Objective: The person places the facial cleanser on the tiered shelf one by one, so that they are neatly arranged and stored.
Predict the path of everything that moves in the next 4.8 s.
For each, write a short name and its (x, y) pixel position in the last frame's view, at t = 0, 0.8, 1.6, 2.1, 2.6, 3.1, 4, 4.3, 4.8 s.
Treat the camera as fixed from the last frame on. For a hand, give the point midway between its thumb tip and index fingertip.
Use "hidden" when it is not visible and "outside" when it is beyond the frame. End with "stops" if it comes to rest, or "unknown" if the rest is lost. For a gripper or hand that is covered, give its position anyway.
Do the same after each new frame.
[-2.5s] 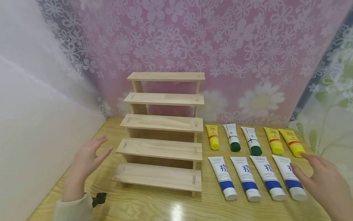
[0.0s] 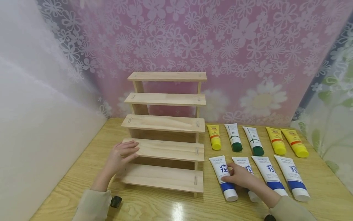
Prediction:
white and blue cleanser tube: (223, 177) (223, 174) (224, 154) (224, 145) (222, 136) (218, 125) (204, 98) (196, 86) (185, 67)
right hand: (227, 171) (226, 168) (230, 149) (229, 143) (224, 137) (221, 127) (207, 99) (199, 89) (188, 70)

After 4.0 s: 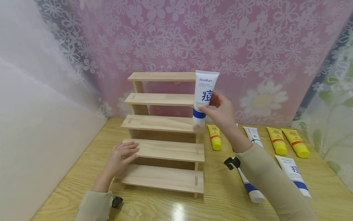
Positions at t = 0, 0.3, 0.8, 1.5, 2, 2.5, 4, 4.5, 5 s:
white and blue cleanser tube: (204, 98) (196, 86) (185, 67) (177, 57) (174, 55) (174, 55) (169, 54) stops
right hand: (207, 99) (198, 89) (188, 70) (180, 60) (179, 58) (179, 60) (177, 66) stops

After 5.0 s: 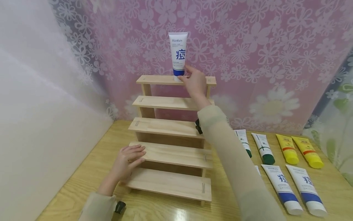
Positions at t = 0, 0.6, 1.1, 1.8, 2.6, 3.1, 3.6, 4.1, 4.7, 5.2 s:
white and blue cleanser tube: (258, 171) (258, 171) (258, 171) (258, 171) (258, 171) (258, 171) (258, 171) (258, 171) (258, 171) (265, 188)
right hand: (185, 70) (198, 79) (209, 96) (228, 124) (251, 145) (262, 158) (262, 169) (261, 179) stops

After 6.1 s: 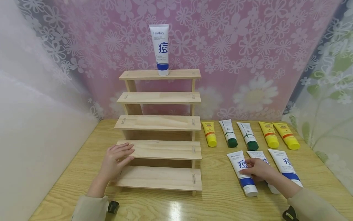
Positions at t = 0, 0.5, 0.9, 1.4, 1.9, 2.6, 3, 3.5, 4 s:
white and blue cleanser tube: (242, 173) (242, 171) (240, 164) (234, 152) (227, 143) (212, 131) (203, 123) (189, 116) (177, 108)
right hand: (246, 167) (246, 165) (243, 159) (239, 146) (232, 138) (217, 127) (208, 120) (194, 114) (182, 106)

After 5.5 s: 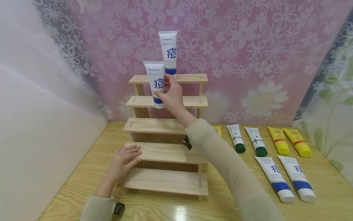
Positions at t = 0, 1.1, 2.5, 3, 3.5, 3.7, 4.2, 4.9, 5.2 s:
white and blue cleanser tube: (157, 84) (157, 83) (149, 80) stops
right hand: (162, 82) (164, 88) (157, 85) (160, 89) (170, 101) (177, 108) (194, 123) (219, 139) (230, 145)

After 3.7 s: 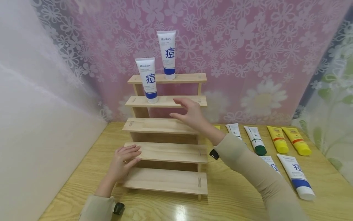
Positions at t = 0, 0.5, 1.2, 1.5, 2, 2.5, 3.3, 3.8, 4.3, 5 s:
white and blue cleanser tube: (272, 168) (272, 168) (272, 168) (272, 168) (272, 168) (272, 168) (272, 168) (272, 168) (272, 177) (272, 179)
right hand: (176, 107) (193, 122) (218, 138) (229, 144) (245, 153) (259, 159) (271, 168) (274, 172) stops

